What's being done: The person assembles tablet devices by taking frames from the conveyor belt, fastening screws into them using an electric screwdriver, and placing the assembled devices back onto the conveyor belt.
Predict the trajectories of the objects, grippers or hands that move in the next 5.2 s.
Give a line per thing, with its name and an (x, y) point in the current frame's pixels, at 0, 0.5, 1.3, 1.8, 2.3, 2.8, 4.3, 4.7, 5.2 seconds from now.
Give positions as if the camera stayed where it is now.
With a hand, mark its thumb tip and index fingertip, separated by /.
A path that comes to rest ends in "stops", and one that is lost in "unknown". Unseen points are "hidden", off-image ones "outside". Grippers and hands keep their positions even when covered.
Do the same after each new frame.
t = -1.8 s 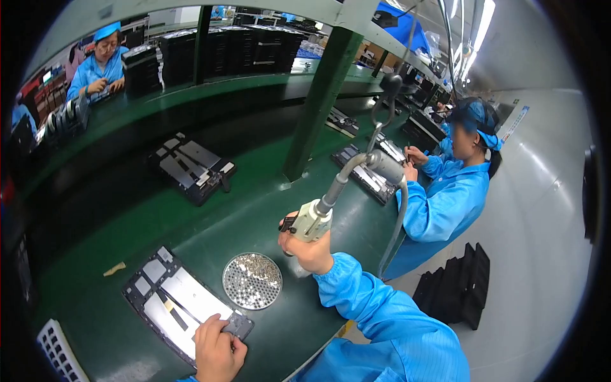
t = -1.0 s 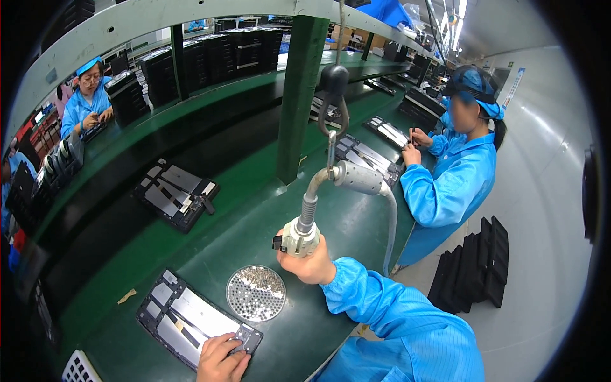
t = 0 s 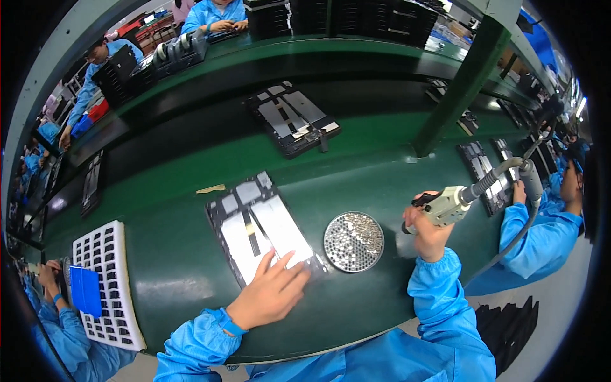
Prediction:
pale green electric screwdriver: (445, 207) (442, 204) (445, 200) (457, 197) (458, 199) (457, 198) (405, 232) (403, 233) (392, 262)
black tablet frame with silver panel: (260, 232) (208, 135) (190, 147) (190, 147) (190, 147) (190, 147) hidden hidden hidden
black tablet frame with silver panel: (290, 117) (290, 117) (257, 115) (273, 250) (287, 253) (288, 248) (280, 238) stops
left hand: (297, 296)/(303, 278) (233, 170)/(232, 143) (252, 138)/(254, 125) (266, 293)/(263, 283) (278, 321)/(281, 293) (318, 312)/(326, 299) (323, 294)/(332, 282) (322, 295)/(329, 284) (327, 292)/(333, 280)
right hand: (414, 212)/(425, 193) (414, 211)/(422, 196) (417, 209)/(428, 191) (423, 205)/(432, 186) (424, 204)/(427, 189) (423, 206)/(425, 190) (380, 247)/(381, 220) (378, 245)/(381, 218) (377, 278)/(381, 244)

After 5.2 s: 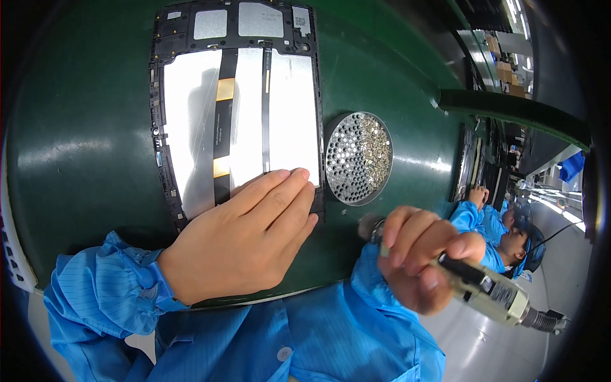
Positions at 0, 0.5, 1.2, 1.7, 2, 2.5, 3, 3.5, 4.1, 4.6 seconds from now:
pale green electric screwdriver: (473, 282) (454, 285) (473, 267) (475, 236) (471, 236) (470, 235) (442, 329) (429, 332) (438, 317) (489, 225)
left hand: (287, 232)/(301, 216) (291, 233)/(303, 216) (289, 231)/(304, 215) (284, 231)/(302, 216) (283, 230)/(300, 216) (268, 236)/(279, 228) (273, 240)/(279, 228) (275, 241)/(278, 229) (274, 242)/(284, 228) (268, 236)/(271, 229)
right hand: (422, 280)/(465, 243) (389, 282)/(429, 245) (426, 262)/(460, 225) (427, 222)/(450, 191) (422, 220)/(447, 191) (420, 223)/(448, 190) (362, 304)/(411, 285) (343, 309)/(388, 284) (357, 301)/(398, 271) (463, 204)/(478, 177)

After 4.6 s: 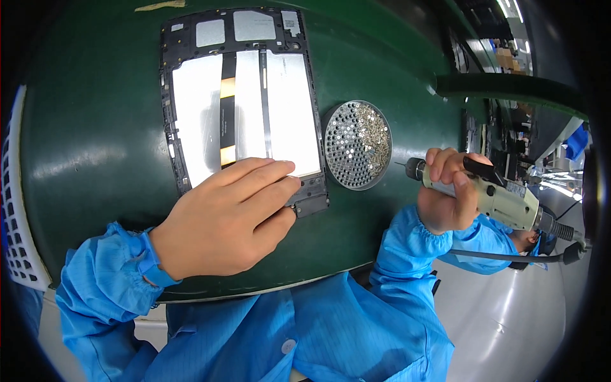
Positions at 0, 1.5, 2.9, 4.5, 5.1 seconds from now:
pale green electric screwdriver: (492, 198) (473, 178) (479, 190) (488, 186) (489, 187)
black tablet frame with silver panel: (243, 115) outside outside stops
left hand: (276, 223)/(279, 215) outside (320, 211)/(309, 197) (312, 217)/(287, 221) (385, 353)/(401, 337)
right hand: (463, 180)/(475, 152) (437, 158)/(454, 140) (417, 168)/(439, 139) (454, 164)/(467, 143) (456, 164)/(465, 143)

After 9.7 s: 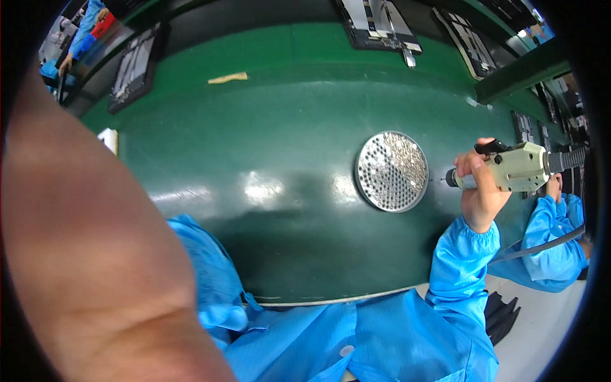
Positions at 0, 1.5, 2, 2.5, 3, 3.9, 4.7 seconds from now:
pale green electric screwdriver: (514, 168) (518, 162) (533, 161) (518, 166) (522, 159) (531, 164) (544, 178)
black tablet frame with silver panel and curved cable: (377, 21) (377, 21) (377, 21) (380, 7) (361, 2) (342, 135) (329, 132)
left hand: (203, 220)/(167, 111) (255, 68)/outside (347, 54)/(342, 24) (343, 44)/(350, 27) (321, 55)/(327, 33) (345, 220)/(355, 208) (357, 214)/(364, 201)
right hand: (477, 156)/(482, 136) (486, 149)/(491, 130) (501, 150)/(507, 132) (485, 155)/(497, 138) (497, 150)/(503, 136) (502, 154)/(506, 138) (518, 165)/(520, 138)

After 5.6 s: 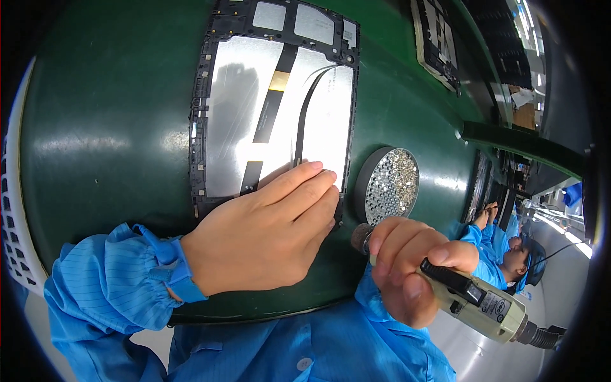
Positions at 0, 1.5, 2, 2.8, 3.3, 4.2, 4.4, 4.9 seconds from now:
pale green electric screwdriver: (463, 294) (509, 213) (499, 268) (496, 260) (494, 258) (476, 333) (467, 328) (452, 344)
black tablet frame with silver panel and curved cable: (275, 119) (297, 125) (301, 120) (297, 119) (295, 118) (276, 112) (277, 113) (269, 110)
left hand: (315, 233)/(319, 215) (240, 240)/(264, 205) (279, 247)/(311, 233) unknown
right hand: (399, 285)/(444, 252) (507, 217)/(510, 170) (465, 251)/(487, 224) (452, 246)/(474, 219) (448, 248)/(472, 216) (394, 320)/(443, 296) (383, 313)/(431, 290) (364, 313)/(409, 298)

